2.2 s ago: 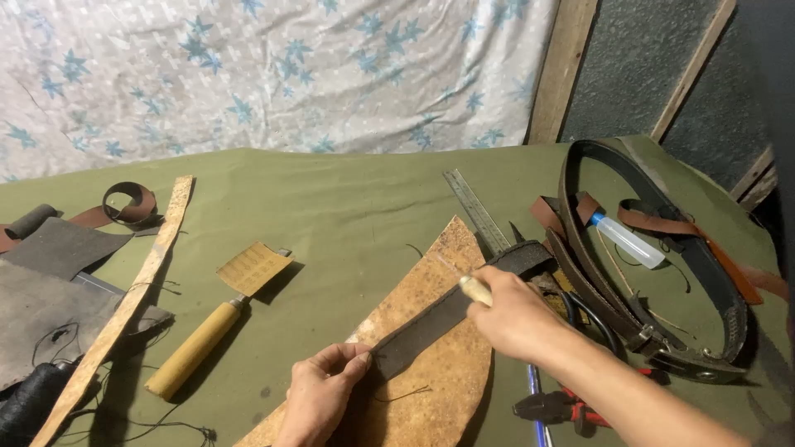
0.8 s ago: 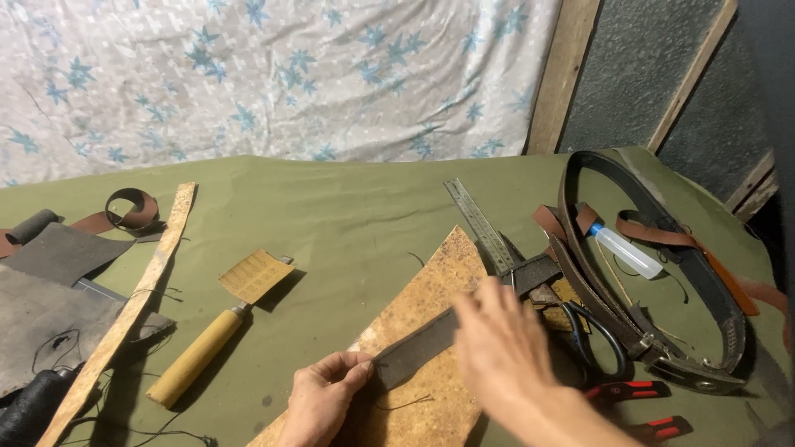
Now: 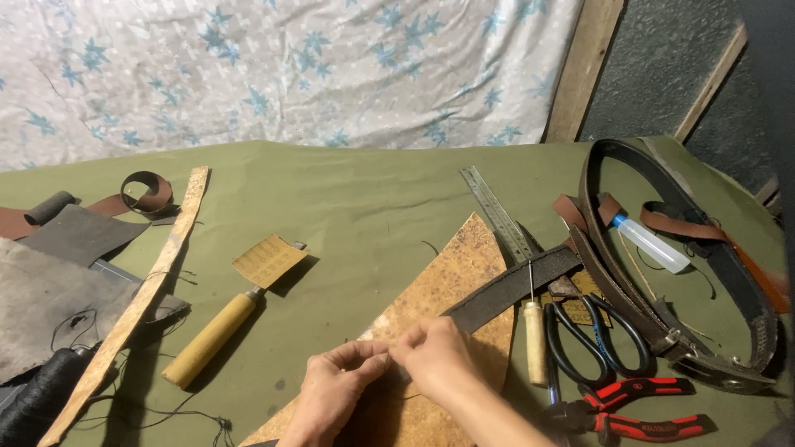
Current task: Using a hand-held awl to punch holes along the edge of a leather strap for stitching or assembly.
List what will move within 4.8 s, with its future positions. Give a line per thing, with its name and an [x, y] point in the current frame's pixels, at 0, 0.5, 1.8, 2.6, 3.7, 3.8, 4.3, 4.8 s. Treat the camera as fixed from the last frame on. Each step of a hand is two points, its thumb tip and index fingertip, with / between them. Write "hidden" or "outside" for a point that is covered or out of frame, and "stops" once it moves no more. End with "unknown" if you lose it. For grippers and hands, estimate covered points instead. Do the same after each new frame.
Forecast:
dark leather strap with brown face: [463, 317] [430, 331] [455, 320] [423, 332] [424, 333] [424, 334] [433, 326] [426, 331]
left hand: [387, 356]/[390, 358] [384, 355]/[388, 358] [385, 355]/[388, 363] [378, 357]/[382, 357] [399, 366]/[398, 388] [397, 362]/[398, 388] [390, 359]/[389, 377] [377, 372]/[375, 380]
right hand: [394, 350]/[397, 357] [395, 367]/[398, 373] [408, 360]/[402, 365] [401, 364]/[406, 377] [394, 365]/[404, 384] [395, 365]/[403, 382] [381, 353]/[403, 372] [402, 355]/[413, 379]

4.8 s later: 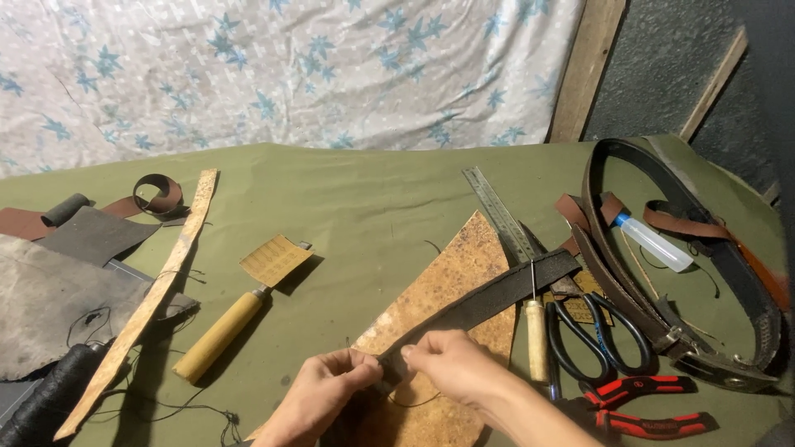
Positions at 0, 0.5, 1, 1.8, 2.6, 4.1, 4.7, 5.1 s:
dark leather strap with brown face: [429, 328] [425, 327] [425, 327] [388, 359] [454, 314] [460, 320] stops
short black stitching thread: [416, 404] [413, 402] [415, 400] [382, 345] [386, 349] [393, 346] stops
left hand: [381, 368]/[379, 376] [382, 369]/[380, 374] [379, 365]/[377, 370] [361, 353]/[360, 369] [381, 346]/[382, 360] [385, 370]/[391, 362] stops
right hand: [405, 351]/[415, 375] [392, 358]/[401, 379] [392, 368]/[403, 377] [414, 347]/[402, 359] [399, 364]/[384, 360] [398, 361]/[393, 360] stops

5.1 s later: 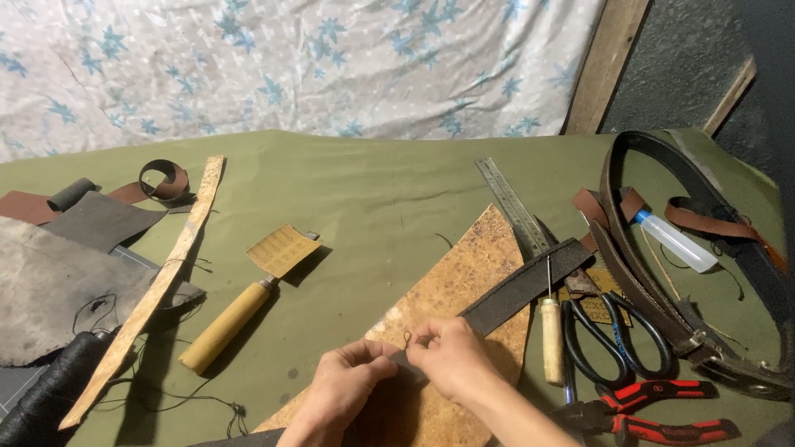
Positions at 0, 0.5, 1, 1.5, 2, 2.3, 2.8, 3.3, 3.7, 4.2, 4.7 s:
left hand: [392, 369]/[399, 360] [402, 356]/[408, 359] [399, 353]/[405, 358] [401, 349]/[403, 360] [397, 349]/[399, 363] [401, 353]/[402, 364] [397, 348]/[398, 365] [391, 362]/[408, 354] [398, 351]/[397, 363] [413, 351]/[411, 351] [410, 361]/[403, 369]
right hand: [412, 355]/[407, 359] [411, 348]/[411, 355] [410, 352]/[409, 358] [410, 353]/[410, 358] [408, 351]/[411, 356] [408, 349]/[410, 358] [412, 362]/[407, 364] [415, 351]/[412, 354] [418, 347]/[410, 351] [414, 337]/[409, 342] [410, 345]/[405, 354]

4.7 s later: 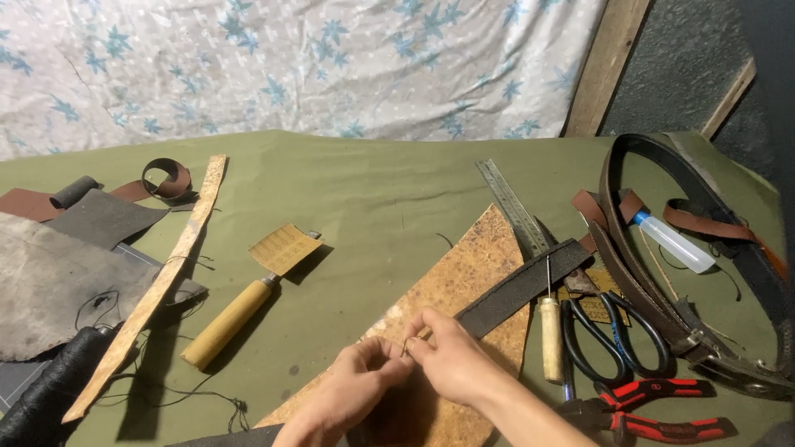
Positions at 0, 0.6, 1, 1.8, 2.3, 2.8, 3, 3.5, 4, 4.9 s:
dark leather strap with brown face: [473, 319] [473, 319] [408, 355] [448, 315] [437, 318] [437, 319] [437, 319] [439, 320] [439, 320] [473, 303]
short black stitching thread: [405, 348] [402, 347] [389, 344] hidden hidden hidden hidden hidden hidden hidden
left hand: [409, 359]/[403, 367] [385, 346]/[395, 357] [380, 343]/[392, 349] [400, 355]/[413, 345] [388, 352]/[402, 338] [395, 351]/[391, 352] [391, 352]/[390, 356] [393, 352]/[399, 348] [401, 347]/[401, 362] [396, 345]/[395, 354]
right hand: [409, 343]/[405, 352] [426, 344]/[416, 347] [417, 353]/[415, 361] [391, 333]/[403, 358] [415, 345]/[404, 353] [411, 342]/[407, 352] [408, 346]/[406, 348] [404, 344]/[408, 353] [413, 348]/[410, 353] [396, 346]/[399, 345]

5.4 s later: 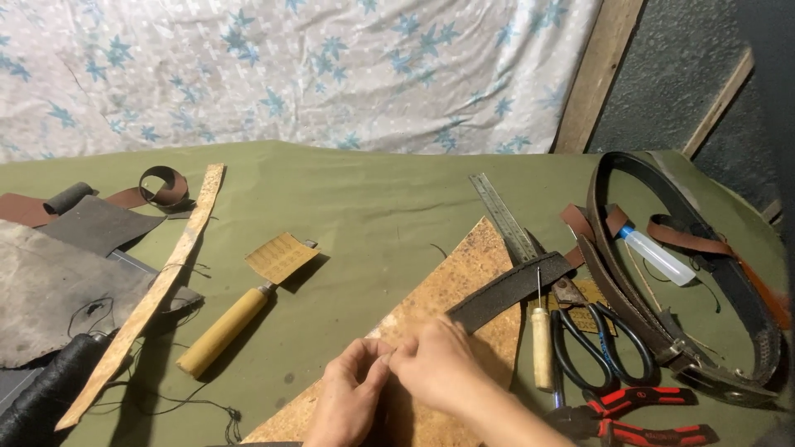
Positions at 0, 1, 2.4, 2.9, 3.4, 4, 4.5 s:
dark leather strap with brown face: [465, 315] [458, 321] [405, 368] [404, 369] [443, 341] [433, 337] [451, 339]
short black stitching thread: hidden hidden [364, 367] [387, 372] [339, 348] [433, 404] [433, 404]
left hand: [392, 355]/[395, 363] [389, 357]/[392, 364] [329, 361]/[330, 365] [370, 358]/[380, 354] [371, 371]/[384, 381] [366, 360]/[385, 363] [387, 370]/[389, 377]
right hand: [403, 352]/[403, 368] [401, 376]/[390, 367] [424, 392]/[400, 343] [421, 387]/[408, 355] [406, 379]/[391, 376] [393, 389]/[391, 367] [398, 387]/[396, 370]

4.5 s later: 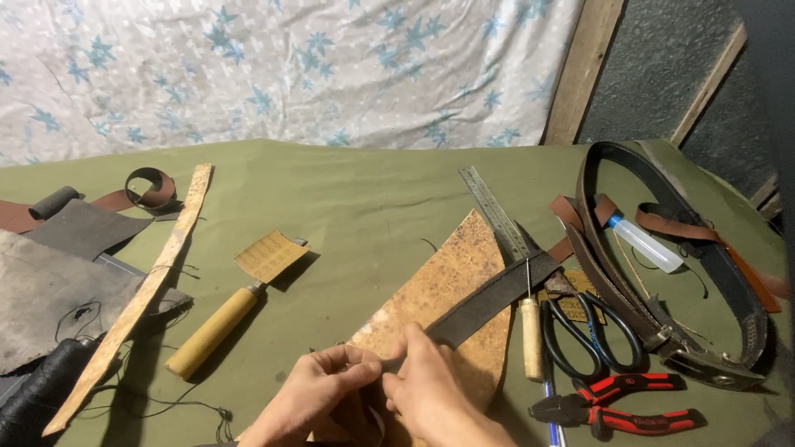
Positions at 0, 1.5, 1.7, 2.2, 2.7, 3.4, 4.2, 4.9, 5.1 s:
dark leather strap with brown face: [441, 332] [409, 347] [401, 333] [399, 336] [400, 337] [404, 333] [401, 355] stops
left hand: [378, 364]/[380, 371] [393, 363]/[387, 372] [373, 344]/[371, 347] [362, 368]/[361, 383] [362, 370]/[362, 385] [369, 377]/[362, 384] [371, 379]/[381, 364] [365, 376]/[373, 359] [364, 377]/[373, 361]
right hand: [388, 380]/[386, 364] [422, 344]/[424, 338] [426, 333]/[418, 336] [407, 342]/[418, 312] [409, 337]/[419, 300] [408, 353]/[406, 301] [418, 363]/[401, 338] [420, 363]/[412, 341] [396, 349]/[406, 331]

